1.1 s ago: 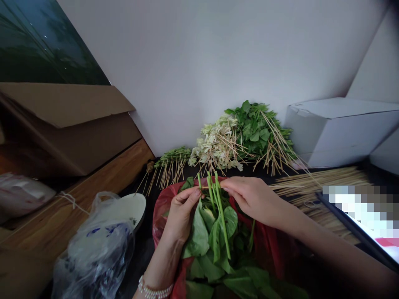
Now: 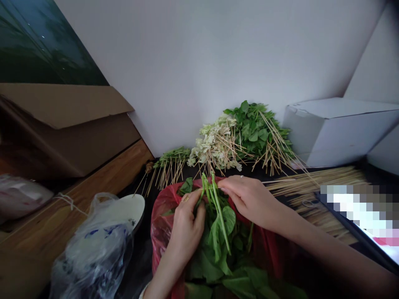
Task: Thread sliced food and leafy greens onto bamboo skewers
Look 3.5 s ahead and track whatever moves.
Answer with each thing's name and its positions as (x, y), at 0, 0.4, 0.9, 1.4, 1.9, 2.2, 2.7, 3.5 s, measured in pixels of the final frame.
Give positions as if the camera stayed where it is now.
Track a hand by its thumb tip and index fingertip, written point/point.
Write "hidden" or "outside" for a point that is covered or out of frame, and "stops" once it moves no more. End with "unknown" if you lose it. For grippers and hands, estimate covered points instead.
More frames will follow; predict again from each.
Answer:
bamboo skewer with leafy greens: (216, 201) (219, 186) (250, 162) (249, 160) (246, 162) (246, 164) (218, 201) (212, 205)
pale green leaf with stem: (203, 208) (204, 206) (228, 185) (224, 179) (222, 183) (221, 184) (208, 221) (202, 225)
broad dark green leaf with stem: hidden (213, 254) (213, 250) (201, 258) (186, 267) (188, 268) (186, 219) (189, 221)
left hand: (204, 202)/(209, 189) (207, 209)/(208, 193) (215, 231)/(215, 221) unknown
right hand: (227, 188)/(218, 192) (232, 176)/(227, 181) (260, 150)/(257, 156) (260, 148)/(257, 155) (258, 151)/(255, 157) (256, 151)/(254, 157) (227, 186)/(228, 195) (223, 192)/(215, 198)

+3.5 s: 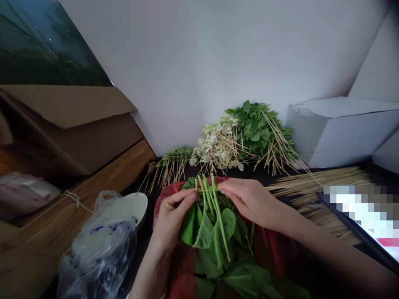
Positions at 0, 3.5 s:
bamboo skewer with leafy greens: (214, 203) (259, 113)
left hand: (199, 194)/(198, 192) (208, 202)/(209, 200)
right hand: (225, 191)/(217, 196) (262, 121)/(266, 117)

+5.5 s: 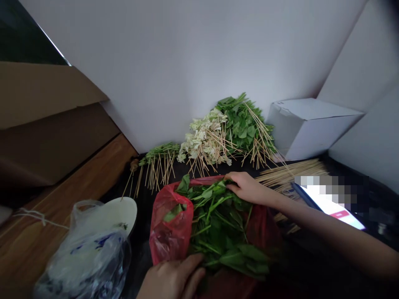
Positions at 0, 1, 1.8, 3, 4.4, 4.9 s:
red plastic bag of greens: (212, 235) (210, 238) (201, 243) (208, 248) (209, 229) (209, 229)
bunch of loose leafy greens: (218, 226) (208, 222) (206, 226) (214, 200) (204, 226) (212, 219)
left hand: (196, 262)/(206, 256) (150, 239)/(160, 221) (130, 255)/(143, 233) (130, 252)/(142, 227) (216, 201)/(214, 179) (220, 223)/(219, 218)
right hand: (228, 186)/(221, 186) (206, 274)/(178, 240) (216, 238)/(190, 216) (228, 187)/(212, 171) (218, 266)/(198, 242) (228, 235)/(218, 237)

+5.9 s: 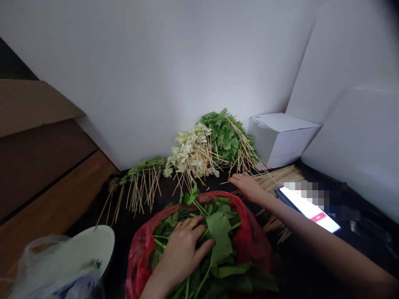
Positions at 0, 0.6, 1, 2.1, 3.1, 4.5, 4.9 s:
thin bamboo skewer: (246, 184) (218, 198) (224, 187) (216, 212) stops
long forked leafy stem: hidden hidden (189, 235) (181, 232) (185, 256) (181, 261) (179, 262)
left hand: (209, 241)/(208, 232) (194, 233)/(200, 225) (194, 245)/(199, 236) (172, 223)/(179, 214) (172, 224)/(175, 215) stops
right hand: (231, 189)/(229, 185) (199, 205)/(206, 203) (209, 188)/(212, 195) (212, 212)/(205, 213) (213, 215)/(197, 210) (211, 217)/(199, 210) (210, 218)/(199, 210)

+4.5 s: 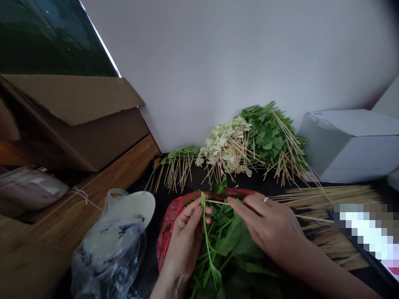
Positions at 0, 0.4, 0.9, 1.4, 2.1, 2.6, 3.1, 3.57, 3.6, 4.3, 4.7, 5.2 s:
thin bamboo skewer: (249, 208) (249, 208) (249, 208) (249, 212) (254, 219) (281, 173) (273, 179) (269, 185) (269, 184) (245, 203) stops
long forked leafy stem: (208, 239) (207, 239) (206, 240) (205, 241) (217, 244) (293, 208) (252, 207) (246, 210) (246, 209) (231, 234) stops
short green stem: hidden hidden hidden hidden hidden hidden (197, 223) (192, 205) (189, 206) (208, 203) (206, 204) (200, 207)
left hand: (203, 207)/(205, 198) (204, 207)/(205, 200) (204, 207)/(205, 201) (206, 206)/(207, 203) (221, 215)/(222, 214) (207, 229)/(212, 232) (202, 241)/(206, 244) (197, 210)/(197, 212) (195, 209)/(196, 210) (204, 213)/(206, 197) (205, 215)/(208, 204) (200, 210)/(201, 209)
right hand: (242, 212)/(230, 201) (241, 212)/(230, 201) (243, 212)/(230, 201) (241, 216)/(227, 205) (236, 217)/(224, 215) (274, 171)/(266, 173) (264, 179)/(257, 182) (258, 184)/(250, 188) (257, 185)/(250, 189) (236, 206)/(226, 207) stops

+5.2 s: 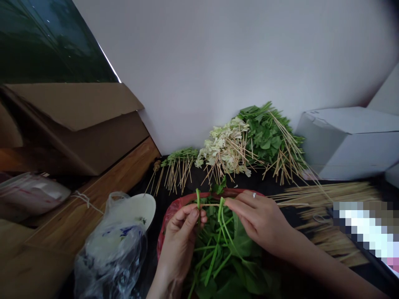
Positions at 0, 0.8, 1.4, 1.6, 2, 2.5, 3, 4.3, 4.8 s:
thin bamboo skewer: (243, 204) (247, 210) (253, 192) (254, 192) (256, 191) (265, 186) (268, 185) (246, 208) (246, 208)
long forked leafy stem: (228, 233) (227, 238) (239, 220) (237, 219) (237, 218) (241, 211) (242, 209) (229, 236) (229, 236)
short green stem: (199, 208) (202, 209) (224, 201) (225, 200) (226, 200) (232, 192) (234, 188) (217, 220) (217, 219)
green stem with leaf: hidden hidden hidden hidden hidden (226, 252) (233, 251) (196, 206) (197, 205)
left hand: (198, 210)/(200, 210) (204, 213)/(203, 213) (209, 236)/(210, 241) (203, 252)/(204, 255) (200, 240)/(205, 245) (229, 254)/(241, 262) (231, 243)/(243, 244) (199, 215)/(196, 207) (201, 211)/(200, 207)
right hand: (237, 206)/(224, 205) (237, 211)/(223, 209) (250, 194)/(235, 192) (250, 194)/(236, 191) (251, 193)/(236, 191) (256, 186)/(245, 183) (258, 184)/(248, 182) (240, 211)/(225, 212) (241, 210)/(225, 209)

